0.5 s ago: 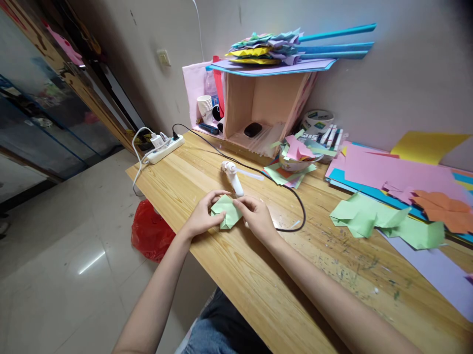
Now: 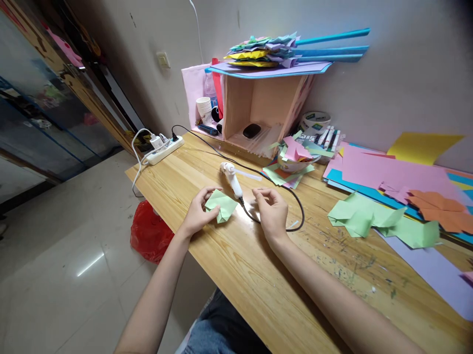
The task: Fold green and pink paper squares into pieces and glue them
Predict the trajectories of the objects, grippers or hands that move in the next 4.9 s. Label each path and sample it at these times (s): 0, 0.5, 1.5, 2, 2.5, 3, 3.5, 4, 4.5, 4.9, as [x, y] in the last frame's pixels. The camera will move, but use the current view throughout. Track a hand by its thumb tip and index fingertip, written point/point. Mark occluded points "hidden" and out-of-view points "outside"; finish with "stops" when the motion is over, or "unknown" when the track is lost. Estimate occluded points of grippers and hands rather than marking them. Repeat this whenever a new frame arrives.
right hand: [256, 190]/[254, 194] [254, 190]/[254, 193] [251, 190]/[253, 193] [243, 190]/[248, 194] [316, 150]/[324, 146] [351, 113]/[360, 109] [308, 134]/[309, 135] [308, 138]/[305, 139] [308, 137]/[305, 142] [321, 130]/[315, 134]

